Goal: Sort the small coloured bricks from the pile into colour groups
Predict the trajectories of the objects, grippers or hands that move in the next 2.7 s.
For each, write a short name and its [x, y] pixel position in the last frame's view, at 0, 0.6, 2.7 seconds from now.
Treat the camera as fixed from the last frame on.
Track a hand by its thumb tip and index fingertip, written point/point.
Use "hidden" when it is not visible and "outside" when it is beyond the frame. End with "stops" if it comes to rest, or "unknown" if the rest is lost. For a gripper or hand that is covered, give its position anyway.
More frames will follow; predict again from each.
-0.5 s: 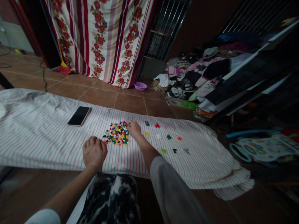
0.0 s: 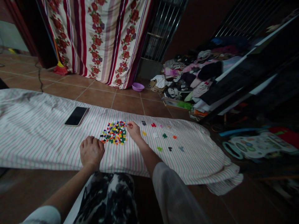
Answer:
right hand: [128, 127]/[127, 125] [131, 132]/[133, 131] [187, 154]/[182, 148]

